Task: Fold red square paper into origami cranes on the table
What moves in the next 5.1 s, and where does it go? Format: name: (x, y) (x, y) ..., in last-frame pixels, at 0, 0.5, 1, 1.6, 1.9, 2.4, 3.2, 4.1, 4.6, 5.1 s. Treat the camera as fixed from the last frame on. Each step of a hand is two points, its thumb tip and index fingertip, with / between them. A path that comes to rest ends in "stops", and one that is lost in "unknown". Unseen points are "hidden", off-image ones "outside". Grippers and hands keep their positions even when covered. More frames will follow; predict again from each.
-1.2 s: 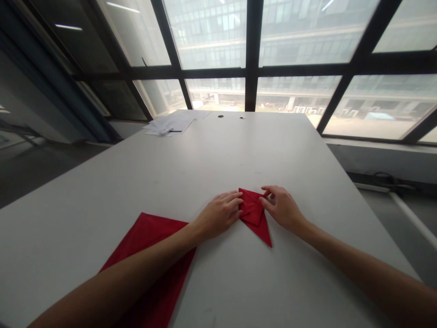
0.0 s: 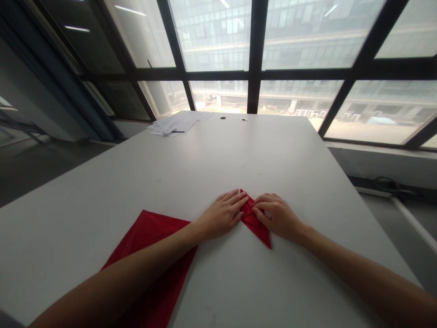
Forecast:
folded red origami paper: (253, 217) (253, 217) (256, 212) (255, 207) (250, 206) (249, 202) (248, 204) stops
left hand: (244, 213)/(252, 198) (242, 213)/(250, 198) (245, 213)/(248, 198) (238, 209)/(242, 211) (240, 204)/(242, 195) (240, 206)/(241, 192) (237, 202)/(240, 195) (238, 202)/(241, 199) (236, 202)/(239, 199) (235, 200)/(236, 200)
right hand: (255, 209)/(252, 214) (256, 208)/(251, 204) (263, 201)/(257, 199) (265, 200)/(259, 200) (256, 210)/(255, 197) (260, 203)/(258, 199) (258, 205)/(254, 201) stops

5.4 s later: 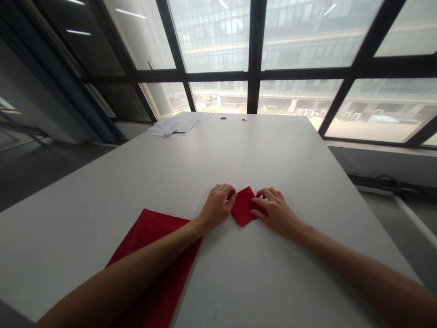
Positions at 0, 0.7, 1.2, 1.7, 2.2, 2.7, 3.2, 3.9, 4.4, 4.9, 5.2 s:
folded red origami paper: (244, 206) (238, 201) (240, 200) (250, 198) (250, 200) (249, 199) (249, 200) (253, 199) (248, 201) (251, 201) (250, 208)
left hand: (234, 196)/(235, 198) (228, 187)/(232, 180) (237, 197)/(241, 192) (246, 209)/(254, 202) (242, 203)/(247, 197) (241, 204)/(247, 185) (241, 205)/(251, 194) (246, 221)/(253, 197) (243, 201)/(249, 197) (246, 210)/(254, 199) (246, 209)/(253, 202)
right hand: (252, 211)/(250, 204) (253, 212)/(248, 206) (252, 213)/(247, 204) (265, 196)/(258, 188) (260, 199)/(260, 204) (263, 201)/(256, 195) (262, 201)/(253, 196) (257, 205)/(261, 187) (255, 209)/(252, 194) (258, 205)/(250, 195) (259, 204)/(255, 194)

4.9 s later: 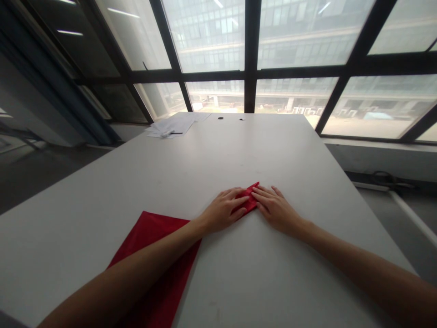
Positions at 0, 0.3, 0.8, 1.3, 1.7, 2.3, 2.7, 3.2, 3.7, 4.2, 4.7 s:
folded red origami paper: (250, 200) (250, 207) (250, 209) (250, 210) (250, 210) (251, 210) (250, 205) (248, 198) (251, 199) stops
left hand: (246, 209)/(254, 197) (246, 208)/(252, 201) (243, 205)/(250, 195) (244, 207)/(249, 195) (245, 210)/(251, 195) (247, 215)/(253, 193) (246, 209)/(254, 196) (242, 209)/(251, 201) (244, 208)/(253, 202) (249, 218)/(258, 200) (250, 225)/(249, 197)
right hand: (258, 204)/(249, 194) (258, 203)/(254, 192) (258, 203)/(249, 195) (258, 203)/(248, 194) (256, 206)/(247, 193) (255, 207)/(247, 193) (256, 204)/(252, 190) (259, 202)/(252, 200) (257, 200)/(256, 205) (260, 197)/(255, 197) (263, 198)/(256, 194)

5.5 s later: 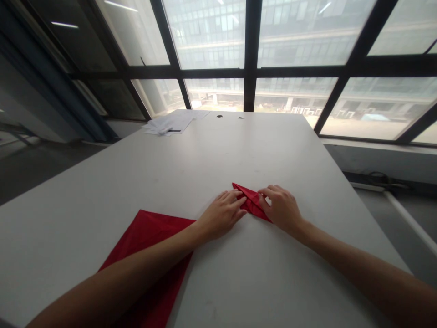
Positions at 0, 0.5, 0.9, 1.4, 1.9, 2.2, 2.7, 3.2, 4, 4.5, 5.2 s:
folded red origami paper: (252, 202) (252, 206) (250, 206) (245, 209) (246, 209) (247, 208) (249, 206) (250, 202) stops
left hand: (247, 212)/(250, 200) (246, 212)/(252, 201) (245, 209)/(251, 198) (246, 210)/(253, 200) (246, 214)/(254, 204) (249, 218)/(253, 205) (248, 219)/(255, 202) (249, 231)/(257, 203) stops
right hand: (261, 196)/(258, 197) (259, 200)/(251, 196) (253, 204)/(247, 206) (252, 204)/(247, 211) (256, 201)/(250, 190) (256, 199)/(252, 187) (257, 196)/(253, 189) (258, 195)/(254, 187) (259, 193)/(256, 183) (261, 192)/(257, 185) (260, 193)/(256, 179)

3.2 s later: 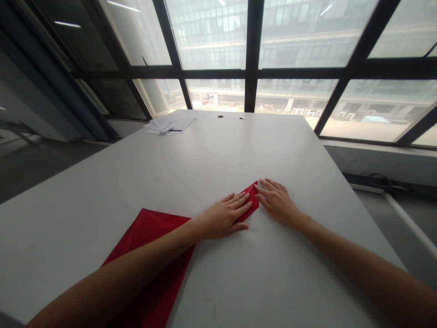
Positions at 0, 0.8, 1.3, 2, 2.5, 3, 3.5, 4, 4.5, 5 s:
left hand: (249, 230)/(257, 203) (249, 228)/(258, 206) (248, 227)/(257, 206) (248, 227)/(258, 206) (248, 227)/(257, 206) (247, 224)/(256, 203) (245, 215)/(252, 200) (242, 208)/(250, 205) (231, 190)/(237, 182) (247, 217)/(257, 202)
right hand: (258, 195)/(254, 187) (259, 193)/(257, 183) (261, 192)/(257, 185) (260, 192)/(256, 179) (261, 191)/(260, 178) (257, 199)/(253, 183) (258, 198)/(253, 184) (262, 190)/(255, 183) (262, 192)/(258, 186) (262, 191)/(256, 188)

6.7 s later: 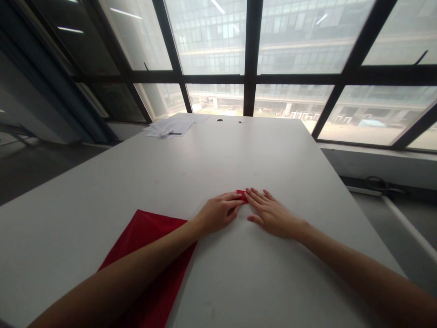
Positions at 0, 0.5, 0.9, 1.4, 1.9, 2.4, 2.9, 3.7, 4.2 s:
left hand: (238, 208)/(248, 201) (243, 215)/(243, 197) (245, 215)/(247, 200) (241, 211)/(246, 201) (242, 210)/(247, 201) (243, 214)/(246, 196) (244, 219)/(247, 196) (234, 208)/(233, 190) (235, 208)/(235, 190)
right hand: (247, 219)/(243, 194) (248, 217)/(248, 192) (249, 212)/(248, 200) (263, 187)/(257, 187) (253, 201)/(245, 198) (248, 212)/(244, 197) (245, 221)/(247, 195) (244, 219)/(244, 196) (243, 219)/(244, 196)

